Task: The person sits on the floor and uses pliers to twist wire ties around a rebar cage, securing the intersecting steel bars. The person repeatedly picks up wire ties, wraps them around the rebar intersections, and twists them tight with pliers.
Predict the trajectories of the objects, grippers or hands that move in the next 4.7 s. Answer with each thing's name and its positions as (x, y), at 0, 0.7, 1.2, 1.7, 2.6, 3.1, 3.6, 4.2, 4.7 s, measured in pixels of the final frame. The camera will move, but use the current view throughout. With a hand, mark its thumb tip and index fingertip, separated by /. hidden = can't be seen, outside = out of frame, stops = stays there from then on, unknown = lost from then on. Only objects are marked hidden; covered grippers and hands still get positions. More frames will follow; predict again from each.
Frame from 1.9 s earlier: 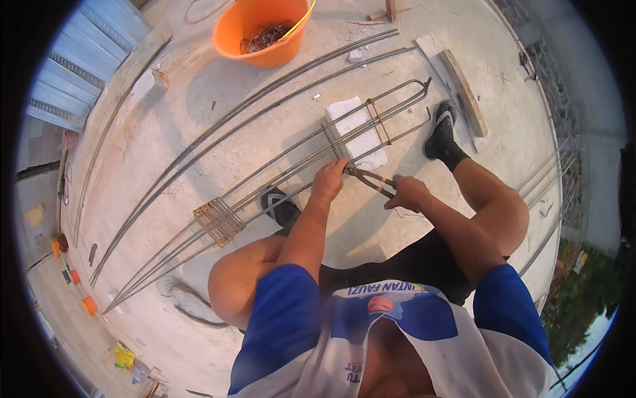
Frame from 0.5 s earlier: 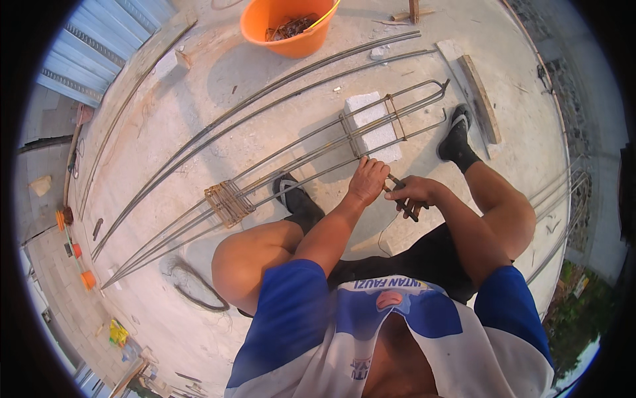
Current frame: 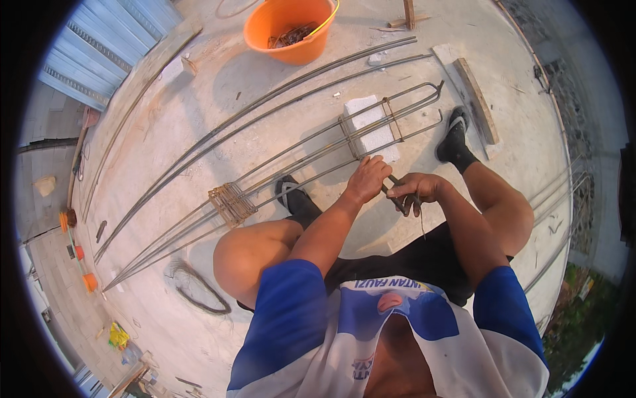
steel pliers with black and orange handles: (391, 186) (376, 161) (402, 146) (390, 195) (420, 166) (428, 158) (425, 157) stops
thin tie wire: (421, 223) (462, 137) (419, 159) (378, 179) (337, 95) (346, 198) stops
left hand: (382, 178)/(389, 172) (358, 163)/(362, 152) (398, 167)/(385, 167) (385, 177)/(393, 172) (327, 113)/(327, 115) (350, 153)/(347, 156) stops
right hand: (391, 194)/(395, 202) (474, 146)/(470, 144) (442, 154)/(425, 129) (426, 188)/(422, 178) (437, 188)/(425, 169) (440, 177)/(437, 158) (442, 173)/(438, 153) (441, 171)/(444, 169) (439, 178)/(441, 174)

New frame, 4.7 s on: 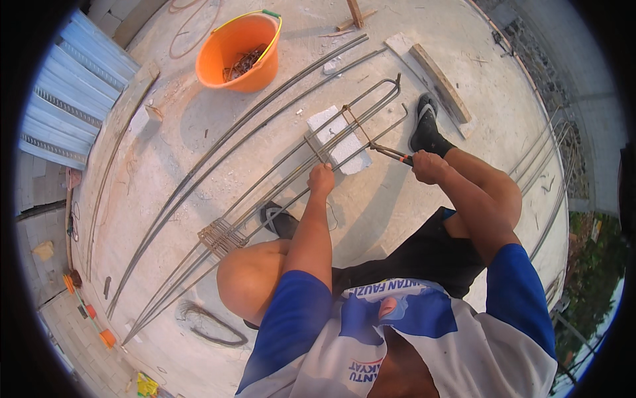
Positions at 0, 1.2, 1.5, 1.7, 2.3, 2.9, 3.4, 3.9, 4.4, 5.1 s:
steel pliers with black and orange handles: (396, 155) (419, 110) (420, 100) (420, 104) (425, 106) (383, 136) (380, 121) (371, 112) stops
thin tie wire: (334, 213) (324, 219) (326, 219) (327, 217) (327, 214) (328, 212) (325, 213) (325, 208) (328, 129) (343, 133)
left hand: (328, 164)/(326, 168) (315, 181)/(313, 181) (317, 179)/(315, 182) (318, 178)/(317, 180) (320, 176)/(318, 179) (324, 173)/(322, 176) (320, 176)/(317, 182) (315, 170)/(316, 173) (323, 132)/(313, 121) (274, 178)/(277, 197)
right hand: (417, 171)/(418, 167) (420, 134)/(418, 122) (426, 123)/(420, 109) (431, 126)/(420, 111) (420, 128)/(421, 133) (391, 157)/(396, 151) (385, 143)/(393, 133) (360, 138)/(367, 121) (342, 139)/(341, 138) (399, 120)/(383, 113)

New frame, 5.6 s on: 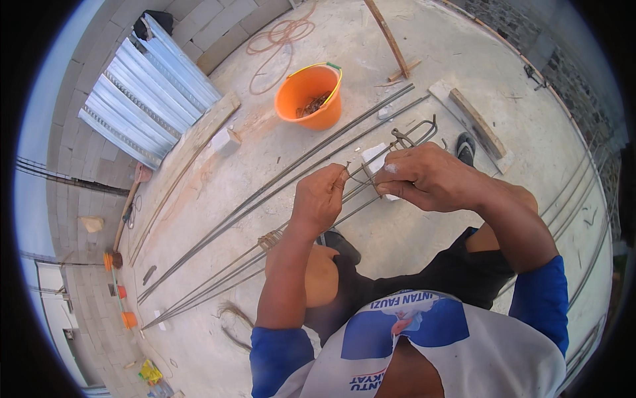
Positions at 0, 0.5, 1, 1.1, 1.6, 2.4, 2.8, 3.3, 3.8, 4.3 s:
thin tie wire: (364, 182) (494, 145) (394, 174) (385, 158) (381, 164) (401, 207) (368, 170) (364, 168) stops
left hand: (345, 173)/(343, 174) (316, 169)/(318, 167) (381, 156)/(373, 160) (369, 150)/(356, 162) (330, 154)/(331, 154) (368, 165)/(367, 174) (365, 165)/(364, 173) (360, 160)/(363, 163) (360, 162)/(363, 163) (360, 179)/(362, 173)
right hand: (388, 183)/(389, 178) (416, 188)/(421, 186) (409, 184)/(413, 183) (403, 168)/(405, 164) (386, 168)/(387, 167) (381, 180)/(383, 183) (374, 176)/(375, 176) (373, 178)/(376, 182) (372, 178)/(374, 180) (371, 174)/(372, 178)

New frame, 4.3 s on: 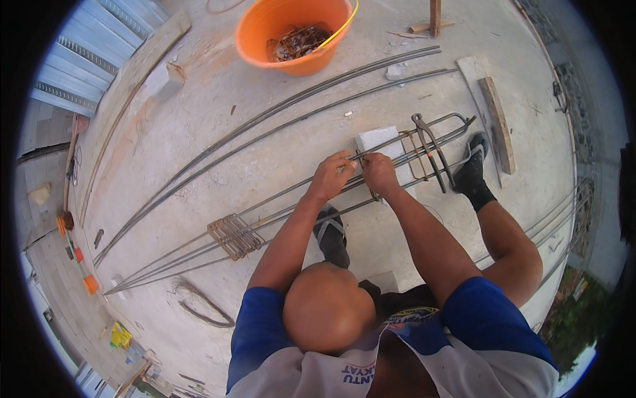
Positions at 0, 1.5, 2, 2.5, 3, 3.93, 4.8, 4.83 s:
thin tie wire: (360, 159) (351, 155) (351, 153) (391, 92) (367, 147) (397, 113) stops
left hand: (352, 170)/(354, 159) (354, 152)/(355, 151) (355, 151)/(352, 139) (345, 152)/(339, 131) (360, 162)/(358, 144) (358, 157)/(356, 149) stops
right hand: (364, 161)/(365, 164) (362, 161)/(368, 163) (367, 162)/(370, 163) (348, 134)/(349, 134) (381, 154)/(371, 137) (436, 121)/(439, 111) (455, 175)/(451, 165) (455, 173)/(449, 162)

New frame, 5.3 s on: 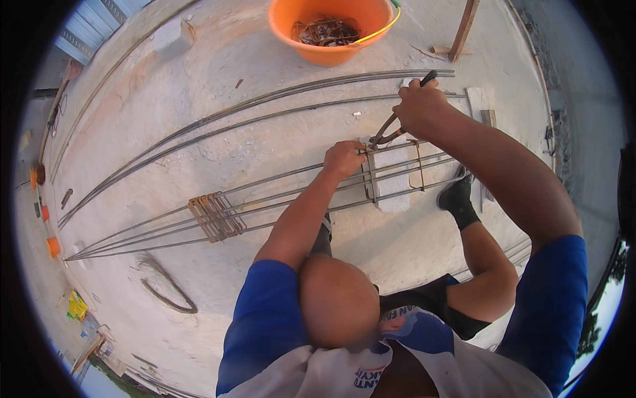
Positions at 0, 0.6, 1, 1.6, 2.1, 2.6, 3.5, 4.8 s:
steel pliers with black and orange handles: (394, 123) (373, 125) (369, 123) (383, 133) (374, 130) (380, 142) (401, 146) (402, 136)
thin tie wire: (386, 147) (390, 150) (389, 150) (404, 160) (436, 149) (427, 106) (406, 115) hidden
right hand: (411, 125)/(406, 113) (408, 122)/(401, 117) (397, 120)/(398, 113) (431, 137)/(422, 131) (398, 119)/(389, 111) (419, 157)/(430, 150) (428, 152)/(425, 143) (428, 126)/(422, 119)

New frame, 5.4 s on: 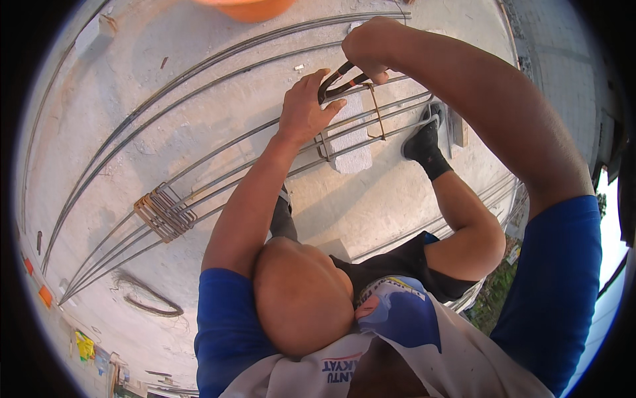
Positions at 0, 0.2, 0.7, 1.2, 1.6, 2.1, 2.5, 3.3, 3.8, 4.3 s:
steel pliers with black and orange handles: (343, 79) (345, 76) (351, 81) (335, 82) (338, 90) (364, 96) (358, 79) (351, 75) (367, 104) (365, 106)
thin tie wire: hidden hidden (406, 13) (415, 32) (385, 108) (396, 120) hidden hidden (436, 70) (445, 131)
left hand: (340, 98)/(325, 73) (341, 101)/(325, 82) (355, 97)/(338, 67) (321, 120)/(301, 99) (322, 119)/(305, 102) (372, 103)/(356, 76) (359, 92)/(354, 71) (364, 92)/(357, 85) (380, 109)/(366, 90) (342, 101)/(339, 76)
right hand: (392, 76)/(377, 64) (393, 69)/(382, 66) (388, 81)/(372, 68) (359, 70)/(365, 59) (372, 81)/(371, 76) (378, 110)/(391, 102) (382, 74)/(375, 60) (363, 70)/(360, 54) (380, 120)/(393, 111) (383, 111)/(396, 121)

